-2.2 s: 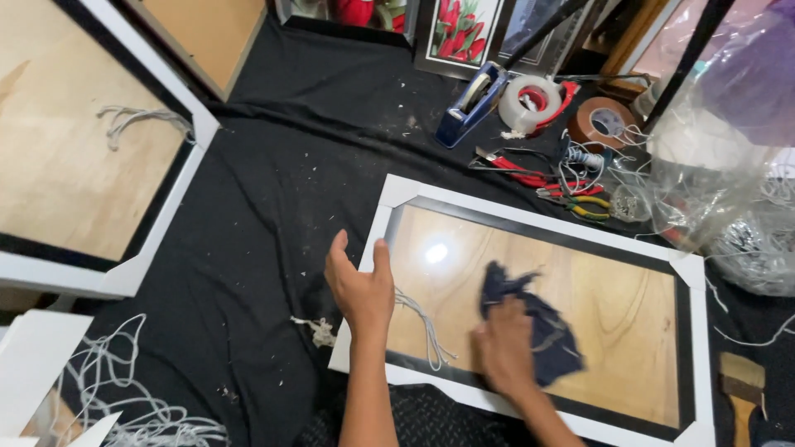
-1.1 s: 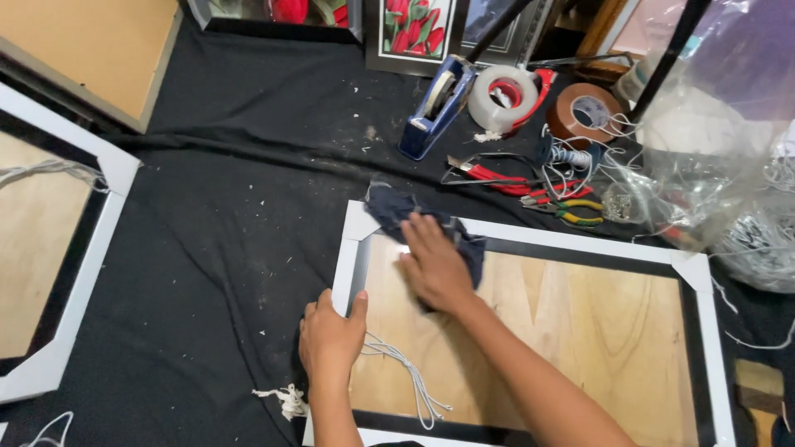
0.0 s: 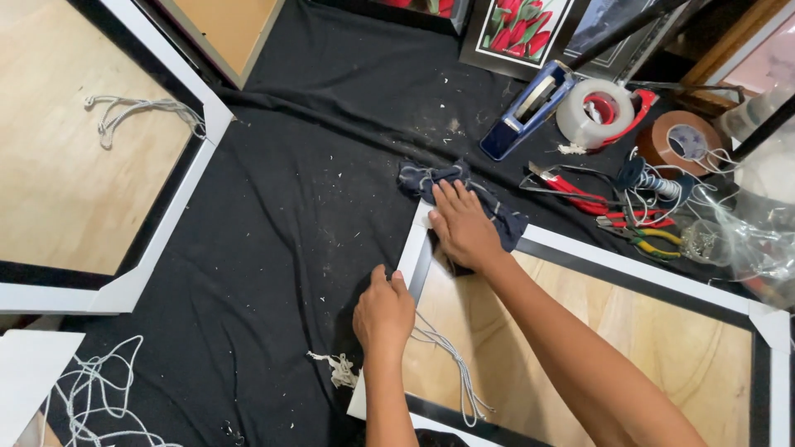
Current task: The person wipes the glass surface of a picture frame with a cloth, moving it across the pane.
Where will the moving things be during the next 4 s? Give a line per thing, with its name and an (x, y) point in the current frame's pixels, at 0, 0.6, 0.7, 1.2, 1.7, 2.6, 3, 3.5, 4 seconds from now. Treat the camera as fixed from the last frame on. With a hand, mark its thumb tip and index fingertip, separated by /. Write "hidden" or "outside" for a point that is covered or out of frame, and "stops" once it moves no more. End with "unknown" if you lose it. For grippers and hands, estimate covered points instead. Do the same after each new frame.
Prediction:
dark blue checked cloth: (466, 211) (469, 282) (524, 294) (637, 436) (631, 429) outside (685, 446) outside (479, 414)
left hand: (394, 275)/(381, 272) (371, 264)/(359, 259) (388, 265)/(374, 260) (481, 326)/(449, 295) outside outside/(717, 430) outside/(701, 423) outside outside/(475, 383)
right hand: (431, 216)/(434, 188) (454, 293)/(453, 261) (462, 324)/(479, 288) outside/(631, 441) outside outside outside outside outside

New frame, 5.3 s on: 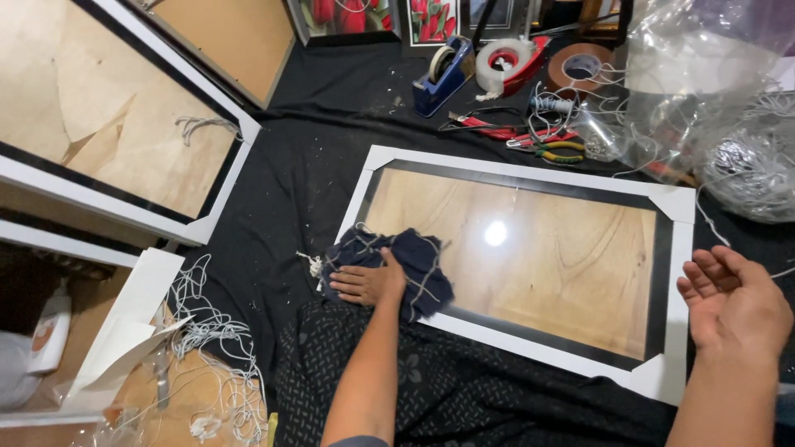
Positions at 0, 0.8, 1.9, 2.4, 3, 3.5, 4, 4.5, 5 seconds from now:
dark blue checked cloth: (388, 271) (405, 207) (612, 232) (647, 236) (663, 241) (561, 304) (531, 311) (644, 342) (400, 266)
left hand: (383, 248)/(337, 271) (430, 188)/(402, 170) (647, 229)/(647, 194) (688, 223)/(684, 197) (697, 247)/(699, 211) (570, 351)/(587, 307) (535, 363)/(560, 320) (656, 403)/(682, 375) (435, 274)/(395, 255)
right hand: (725, 254)/(713, 253) (708, 254)/(693, 252) (774, 260)/(767, 256) outside outside outside outside outside outside

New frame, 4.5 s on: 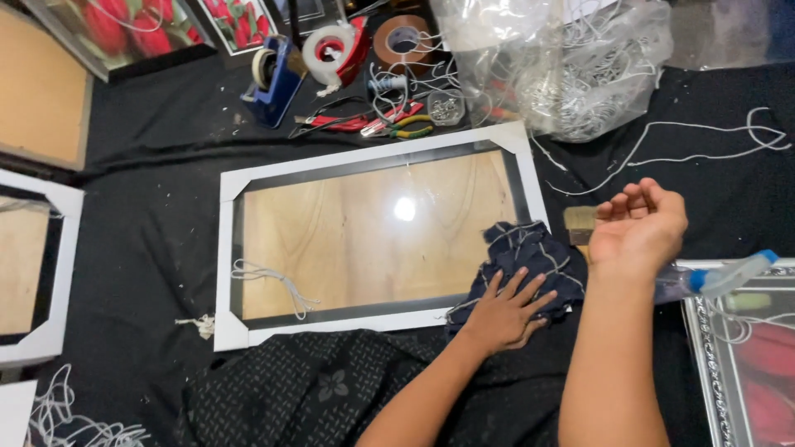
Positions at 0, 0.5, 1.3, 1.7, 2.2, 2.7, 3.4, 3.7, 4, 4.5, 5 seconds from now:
dark blue checked cloth: (522, 276) (291, 291) (337, 283) (332, 291) (372, 270) (292, 278) (221, 293) (266, 277) (385, 269) (260, 273) (223, 256)
left hand: (544, 324)/(556, 292) (327, 286)/(283, 281) (364, 304)/(353, 271) (238, 312)/(224, 285) (229, 338)/(216, 313) (219, 338)/(216, 316) (254, 346)/(190, 316) (240, 334)/(194, 315) (213, 336)/(190, 316) (241, 338)/(191, 316) (236, 338)/(186, 318)
right hand: (654, 191)/(644, 184) (618, 198)/(613, 191) (555, 196)/(545, 193) (405, 274)/(404, 268) (357, 321)/(349, 283) (267, 295)/(280, 276) (216, 352)/(206, 347) (280, 329)/(263, 304) (381, 281)/(399, 293) (268, 321)/(232, 315) (219, 324)/(208, 310)

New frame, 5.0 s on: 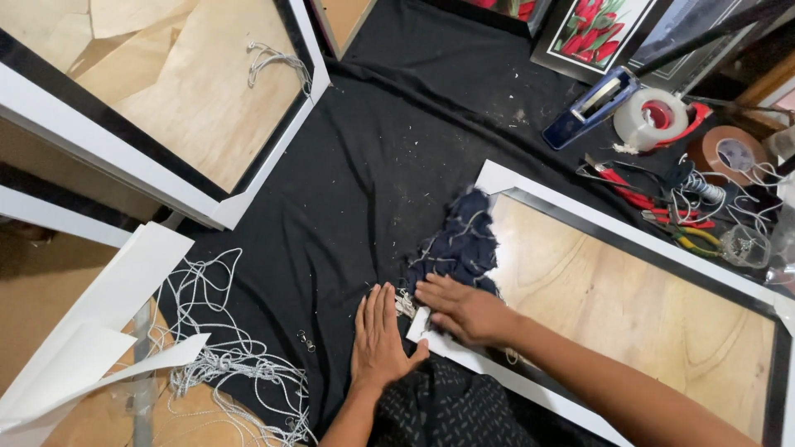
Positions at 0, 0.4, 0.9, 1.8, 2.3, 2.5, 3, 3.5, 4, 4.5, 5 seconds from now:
dark blue checked cloth: (457, 248) (469, 230) (655, 368) (681, 421) (555, 347) (519, 316) (767, 418) (520, 263) (687, 307) (611, 261) (769, 330)
left hand: (426, 337)/(391, 287) (426, 336)/(390, 286) (428, 335)/(395, 285) (529, 289)/(486, 263) (477, 244)/(443, 252) (476, 245)/(439, 253) (472, 250)/(439, 251) (456, 232)/(443, 248) (480, 239)/(440, 248) (467, 240)/(429, 252) (473, 240)/(429, 251)
right hand: (433, 319)/(415, 293) (452, 251)/(448, 223) (647, 413)/(673, 378) (670, 427)/(666, 425) (475, 345)/(497, 316) (461, 331)/(462, 293) (721, 368)/(761, 396) (519, 272)/(516, 248) (634, 270)/(672, 274) (597, 257)/(610, 235) (760, 316)/(786, 306)

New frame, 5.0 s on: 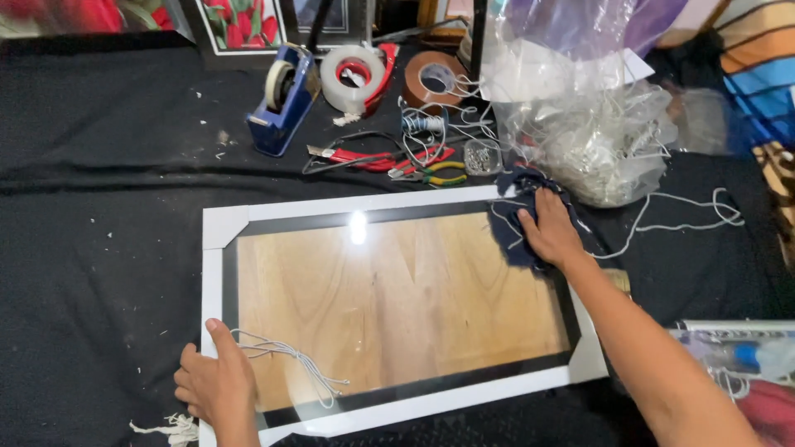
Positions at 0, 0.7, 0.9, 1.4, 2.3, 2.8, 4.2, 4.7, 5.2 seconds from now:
dark blue checked cloth: (532, 221) (521, 344) (523, 341) (523, 341) (523, 341) (344, 381) (211, 401) (234, 368) (442, 344)
clear plastic wrapper: (553, 99) (553, 99) (577, 98) (554, 108) (703, 154) stops
left hand: (209, 322)/(188, 349) (208, 330)/(195, 350) (212, 326)/(192, 351) (350, 318)/(304, 282) (329, 312)/(274, 290) (228, 316)/(218, 313) outside/(210, 402) stops
right hand: (522, 212)/(539, 189) (543, 283)/(544, 271) (597, 205)/(632, 200) (561, 157)/(558, 166) (531, 265)/(549, 238) (308, 433)/(296, 385) outside/(198, 428) (207, 325)/(191, 292) (443, 355)/(435, 312)

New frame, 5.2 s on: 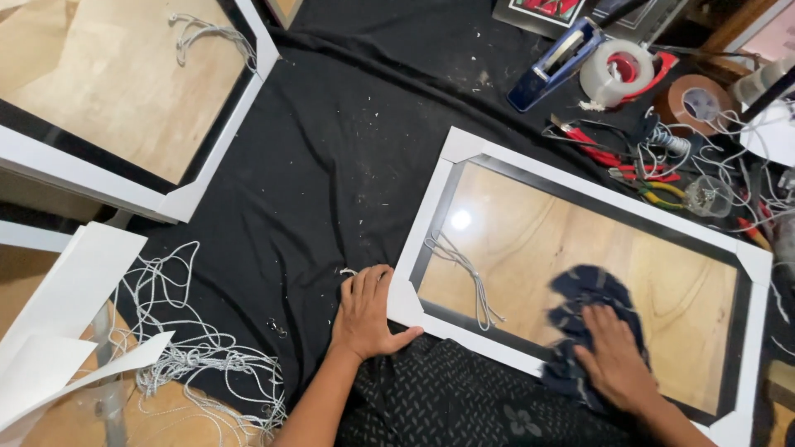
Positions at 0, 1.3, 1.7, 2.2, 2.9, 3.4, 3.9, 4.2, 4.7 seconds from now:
dark blue checked cloth: (594, 335) (409, 279) (416, 240) (475, 169) (705, 253) (521, 172) (754, 303) (736, 375) (588, 361)
left hand: (423, 328)/(393, 272) (407, 335)/(389, 280) (422, 322)/(386, 284) (421, 325)/(389, 269) (416, 322)/(382, 272) (406, 330)/(366, 278) (336, 287)/(341, 271) (396, 323)/(360, 269) (417, 322)/(388, 267)
right hand: (576, 348)/(585, 308) (408, 330)/(387, 301) (405, 299)/(386, 262) (464, 170)/(479, 139) (666, 234)/(675, 240) (484, 172)/(492, 146) (728, 300)/(744, 283) (721, 408)/(722, 373) (544, 375)/(555, 345)

